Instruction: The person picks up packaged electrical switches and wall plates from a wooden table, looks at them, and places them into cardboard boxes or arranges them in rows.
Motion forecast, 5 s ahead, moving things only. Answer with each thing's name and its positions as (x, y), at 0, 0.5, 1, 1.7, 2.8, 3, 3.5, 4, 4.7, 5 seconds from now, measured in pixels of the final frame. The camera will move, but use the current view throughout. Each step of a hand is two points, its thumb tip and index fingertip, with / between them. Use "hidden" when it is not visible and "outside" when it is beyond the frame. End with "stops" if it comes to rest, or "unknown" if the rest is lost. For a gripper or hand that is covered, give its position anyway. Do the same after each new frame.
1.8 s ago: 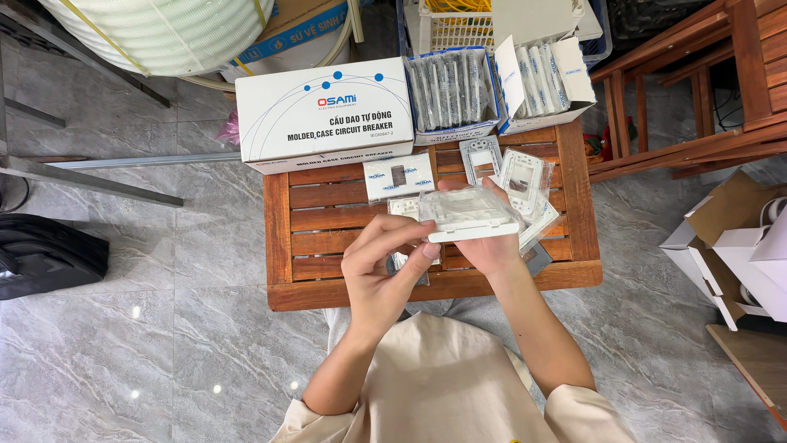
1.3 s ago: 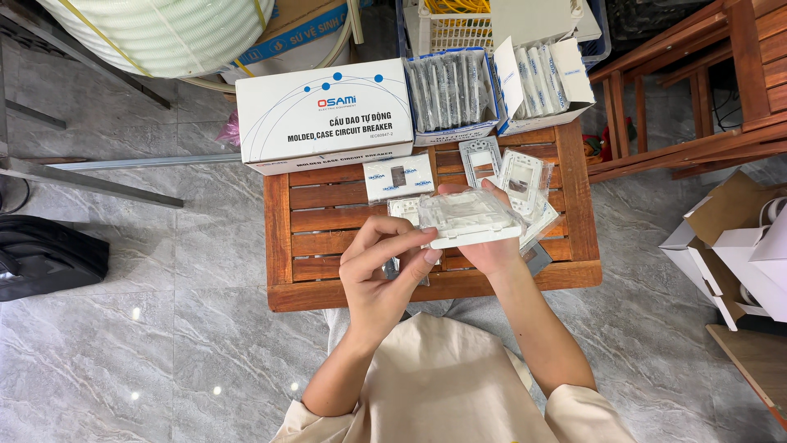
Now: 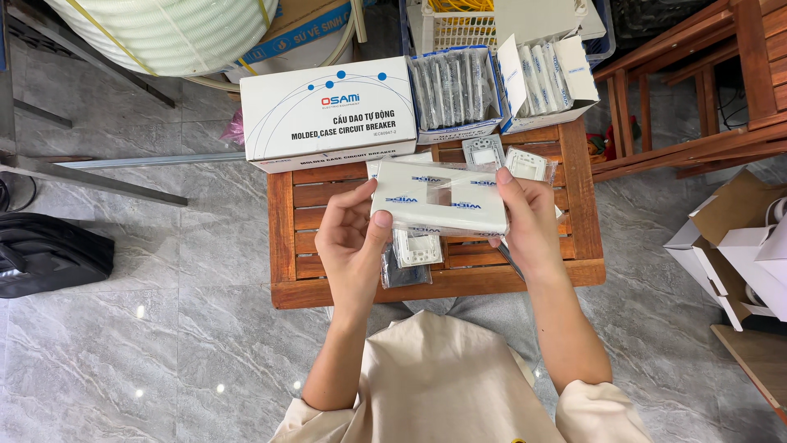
white wall plate in clear wrapper: (439, 198) (443, 194) (426, 206) (441, 211) (457, 222) (460, 235) (468, 241) (473, 253) (448, 248) (448, 215)
left hand: (384, 210)/(373, 184) (384, 202)/(379, 171) (396, 198)/(394, 168) (399, 189)/(407, 167) (453, 243)/(454, 236) (453, 248)/(456, 240) (456, 253)/(463, 248) (418, 257)/(413, 243) (425, 221)/(420, 206) (415, 211)/(418, 196)
right hand: (496, 174)/(483, 209) (491, 206)/(489, 214) (434, 263)/(453, 245) (466, 228)/(467, 208) (485, 206)/(480, 206) (464, 238)/(469, 223) (466, 258)/(475, 246) (476, 258)/(491, 232) (472, 259)/(464, 253) (472, 229)/(461, 224)

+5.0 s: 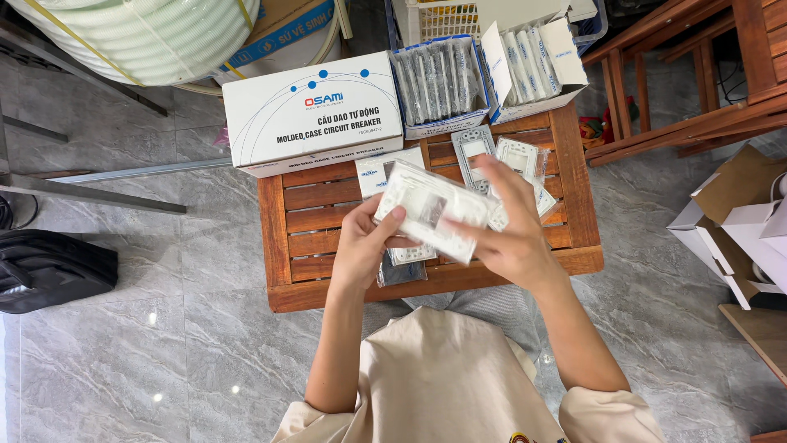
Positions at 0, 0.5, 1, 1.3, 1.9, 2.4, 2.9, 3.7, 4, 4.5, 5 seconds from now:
white wall plate in clear wrapper: (433, 212) (431, 209) (430, 201) (430, 203) (439, 194) (458, 188) (552, 127) (612, 57) (638, 26) (600, 12) (610, 9)
left hand: (400, 209)/(404, 193) (390, 199)/(403, 191) (390, 202)/(398, 189) (391, 201)/(400, 190) (403, 193)/(414, 188) (425, 184)/(435, 182) (521, 112)/(529, 110) (543, 55)/(539, 48) (531, 94)/(549, 81) (558, 88)/(553, 77) (555, 89)/(546, 85)
right hand: (458, 224)/(443, 221) (478, 194)/(468, 183) (462, 197)/(453, 194) (467, 207)/(460, 203) (574, 90)/(587, 64) (576, 78)/(574, 54) (599, 56)/(592, 58) (641, 43)/(623, 57) (647, 35)/(635, 26) (602, 21)/(610, 4) (610, 8)/outside

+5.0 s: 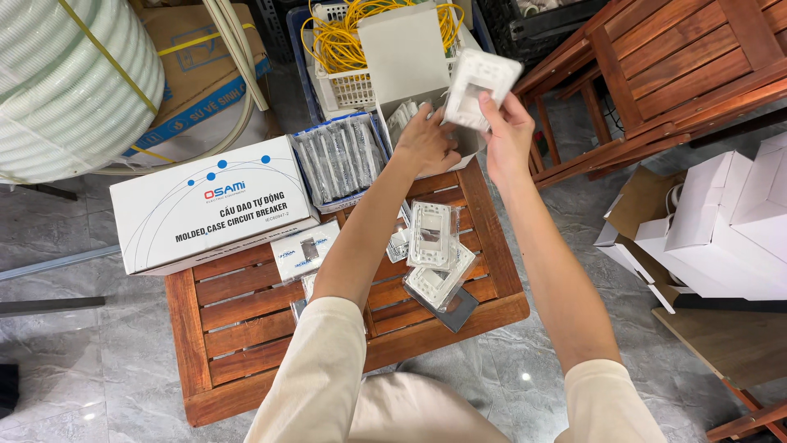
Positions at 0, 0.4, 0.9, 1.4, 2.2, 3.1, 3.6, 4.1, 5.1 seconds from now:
white wall plate in clear wrapper: (481, 91) (471, 75) (496, 93) (458, 120) (420, 132) (426, 141) stops
white wall plate in clear wrapper: (432, 235) (432, 235) (432, 235) (432, 235) (432, 235) (432, 235) (432, 238) (389, 253) (361, 292)
left hand: (456, 152)/(451, 146) (455, 154)/(457, 145) (458, 155)/(458, 145) (424, 155)/(427, 134) (422, 165)/(414, 126) (357, 253)/(353, 237) (354, 308)/(327, 279) (368, 277)/(362, 259) (342, 293)/(340, 275)
right hand: (479, 91)/(490, 76) (480, 84)/(477, 70) (491, 107)/(501, 78) (460, 137)/(467, 102) (419, 149)/(425, 121) (419, 227)/(421, 207) (405, 268)/(424, 236) (378, 294)/(393, 250) (371, 282)/(372, 268)

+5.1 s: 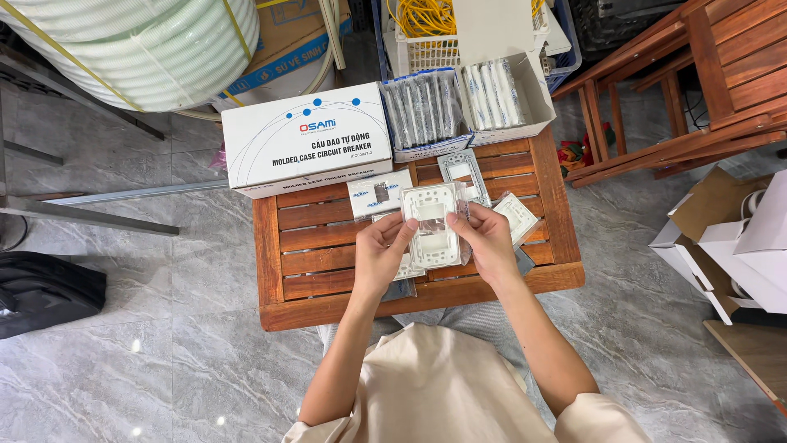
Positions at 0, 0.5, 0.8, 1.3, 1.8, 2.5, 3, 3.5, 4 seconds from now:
white wall plate in clear wrapper: (432, 226) (430, 225) (431, 236) (436, 219) (428, 221) (431, 209) (421, 209) (418, 216) (427, 218)
left hand: (418, 219)/(415, 208) (416, 221)/(412, 207) (415, 217)/(415, 211) (421, 227)/(404, 201) (402, 238)/(398, 247) (411, 244)/(395, 229) (395, 229)/(391, 218) (400, 239)/(394, 232) (413, 249)/(405, 241)
right hand: (444, 216)/(445, 205) (439, 214)/(441, 203) (437, 214)/(432, 214) (452, 191)/(445, 199) (451, 199)/(442, 171) (461, 179)/(445, 188) (453, 190)/(441, 179) (442, 204)/(431, 193) (448, 203)/(433, 192)

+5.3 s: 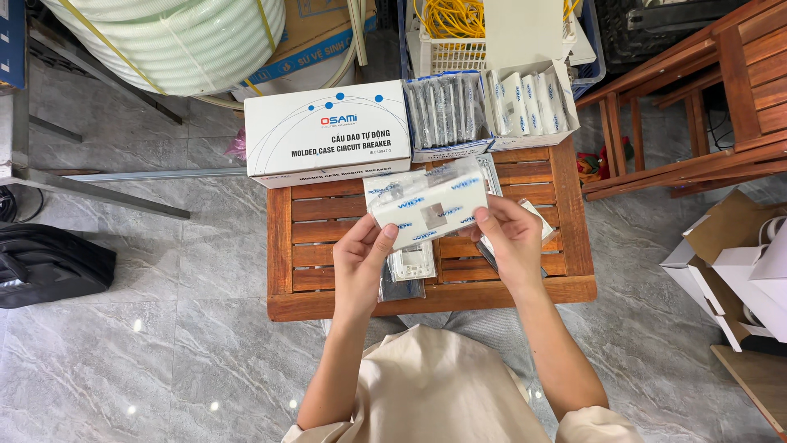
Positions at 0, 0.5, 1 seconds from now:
white wall plate in clear wrapper: (429, 207) (445, 224) (432, 216)
left hand: (395, 226)/(392, 204) (400, 241)/(404, 226) (397, 229)/(394, 211)

